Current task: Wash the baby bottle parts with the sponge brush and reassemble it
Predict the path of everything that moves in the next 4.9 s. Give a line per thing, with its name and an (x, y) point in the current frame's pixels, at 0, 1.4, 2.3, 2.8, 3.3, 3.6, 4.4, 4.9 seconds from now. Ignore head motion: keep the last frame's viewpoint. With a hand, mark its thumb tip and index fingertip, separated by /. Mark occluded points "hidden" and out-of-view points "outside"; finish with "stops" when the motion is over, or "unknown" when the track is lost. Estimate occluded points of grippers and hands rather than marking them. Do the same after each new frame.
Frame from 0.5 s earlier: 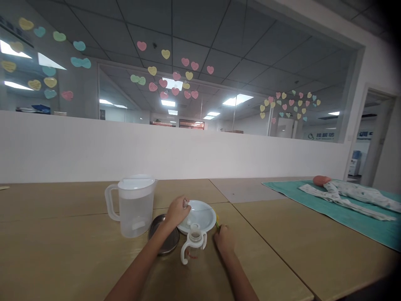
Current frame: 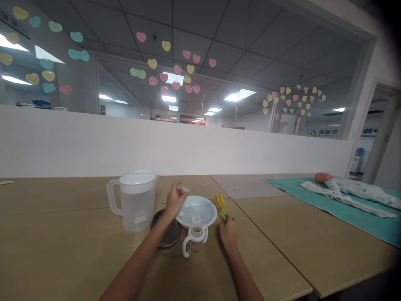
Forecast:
yellow sponge brush with green handle: (222, 210) (202, 208) (205, 206) (207, 206) (206, 206) (204, 209) (208, 204) (208, 203)
thin straw with white weight ball: (187, 200) (190, 194) (162, 230) (160, 231) (158, 233) stops
clear dome bottle cap: hidden hidden hidden hidden (189, 200) (193, 201) (162, 218) (169, 222)
left hand: (185, 194)/(182, 183) (190, 189)/(184, 181) (171, 213)/(171, 212) unknown
right hand: (227, 224)/(225, 216) (217, 221)/(210, 214) (219, 218)/(213, 213) (219, 219)/(214, 213) (219, 219)/(214, 212) (219, 220)/(211, 210) (223, 217)/(217, 208) (222, 217)/(217, 208)

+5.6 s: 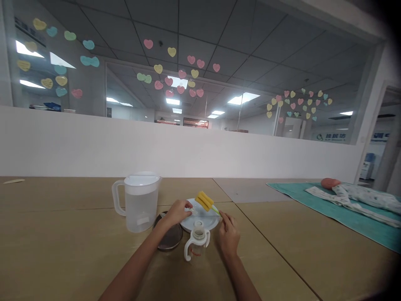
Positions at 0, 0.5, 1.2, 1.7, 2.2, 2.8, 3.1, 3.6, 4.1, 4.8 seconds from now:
yellow sponge brush with green handle: (211, 206) (214, 204) (213, 203) (223, 201) (208, 206) stops
clear silicone nipple: (189, 210) (194, 198) (190, 198) (193, 197) (192, 194) (193, 194) (192, 192) (193, 193) (192, 193) (191, 188)
left hand: (190, 212)/(192, 208) (197, 203)/(192, 193) (191, 202)/(191, 191) (195, 201)/(193, 188) (194, 200)/(192, 186) (193, 197)/(194, 181) (194, 197)/(194, 181) (195, 197)/(193, 181) (193, 195)/(194, 185) (190, 188)/(189, 183)
right hand: (225, 220)/(219, 212) (225, 222)/(220, 210) (227, 223)/(221, 209) (229, 222)/(227, 210) (220, 224)/(214, 212) (219, 224)/(214, 210) (218, 224)/(214, 212) (218, 224)/(213, 212) (217, 225)/(211, 212) (219, 223)/(214, 211)

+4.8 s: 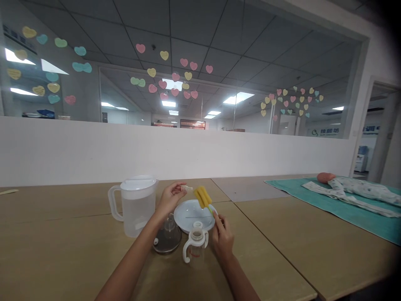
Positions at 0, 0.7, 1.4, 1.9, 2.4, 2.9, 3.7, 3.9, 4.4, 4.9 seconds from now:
yellow sponge brush with green handle: (207, 205) (210, 209) (210, 211) (212, 210) (208, 211) (210, 210) (220, 201) (208, 208) (213, 207) (214, 206)
clear silicone nipple: (188, 190) (191, 194) (190, 193) (191, 199) (189, 194) (187, 192) (188, 195) stops
left hand: (187, 190)/(187, 184) (192, 191)/(192, 186) (191, 191)/(191, 186) (192, 196)/(193, 192) (192, 193)/(193, 185) (189, 192)/(190, 182) (187, 199)/(194, 180) (187, 199)/(194, 180) (189, 202)/(192, 181) (189, 198)/(195, 186)
right hand: (218, 224)/(213, 212) (217, 224)/(214, 217) (217, 224)/(214, 221) (219, 225)/(216, 220) (218, 226)/(214, 221) (218, 225)/(214, 219) (224, 220)/(223, 207) (217, 223)/(214, 210) (220, 221)/(217, 211) (221, 221)/(218, 211)

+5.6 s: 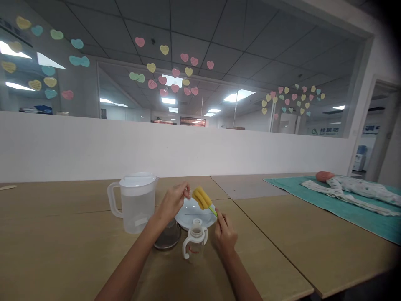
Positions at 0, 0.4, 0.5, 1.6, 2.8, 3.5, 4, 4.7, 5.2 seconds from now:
clear silicone nipple: (187, 196) (179, 200) (176, 204) hidden hidden hidden (165, 233) hidden hidden
white screw ring: (197, 222) (197, 222) (197, 222) (197, 222) hidden (198, 197) (184, 192) (162, 228) (160, 231)
left hand: (182, 195)/(189, 193) (175, 201)/(183, 201) (173, 206)/(178, 207) unknown
right hand: (221, 219)/(216, 209) (223, 218)/(220, 208) (222, 218)/(220, 208) (223, 217)/(220, 211) (223, 217)/(219, 212) (218, 221)/(211, 213) (218, 223)/(210, 216) (220, 222)/(216, 215) (220, 221)/(216, 216)

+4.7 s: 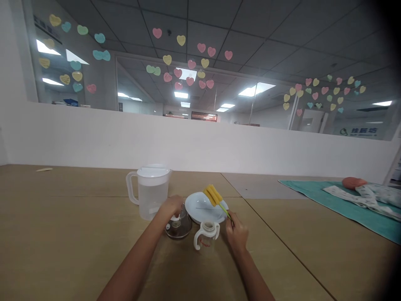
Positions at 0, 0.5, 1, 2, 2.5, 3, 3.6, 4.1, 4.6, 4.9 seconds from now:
yellow sponge brush with green handle: (219, 203) (219, 203) (221, 200) (214, 207) (215, 209) (216, 212) (214, 208) (228, 202) (241, 204) (248, 214)
clear baby bottle with white handles: (207, 233) (207, 233) (207, 235) (192, 193) (197, 197) (198, 199) (192, 189) (211, 201) (214, 226) (210, 224)
left hand: (175, 217)/(180, 213) (178, 215)/(183, 212) (212, 247)/(209, 231) (194, 196)/(204, 189) (204, 200)/(209, 199) (207, 202)/(211, 202) (200, 194)/(205, 192) (217, 199)/(211, 179) (221, 236)/(226, 206) (217, 230)/(222, 203)
right hand: (230, 218)/(226, 211) (230, 217)/(226, 211) (231, 216)/(226, 210) (223, 212)/(225, 213) (221, 213)/(224, 214) (220, 214)/(224, 215) (223, 212)/(226, 215) (238, 214)/(236, 213) (242, 214)/(239, 212) (253, 221)/(250, 222)

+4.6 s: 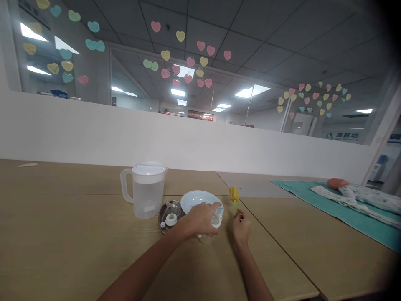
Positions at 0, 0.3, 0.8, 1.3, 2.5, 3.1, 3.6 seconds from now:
yellow sponge brush with green handle: (236, 203) (242, 213) (245, 238) (240, 221) (228, 252) (213, 242) (204, 245)
clear baby bottle with white handles: (210, 225) (206, 222) (197, 214) (194, 212) (184, 207) stops
left hand: (217, 234)/(222, 205) (213, 228)/(218, 202) (204, 214)/(207, 193) (200, 212)/(203, 193) (190, 204)/(193, 187) stops
right hand: (236, 214)/(234, 211) (247, 220)/(244, 221) (262, 249)/(259, 252) (253, 228)/(249, 227) (241, 278)/(230, 265) (233, 267)/(218, 254) (222, 275)/(209, 260)

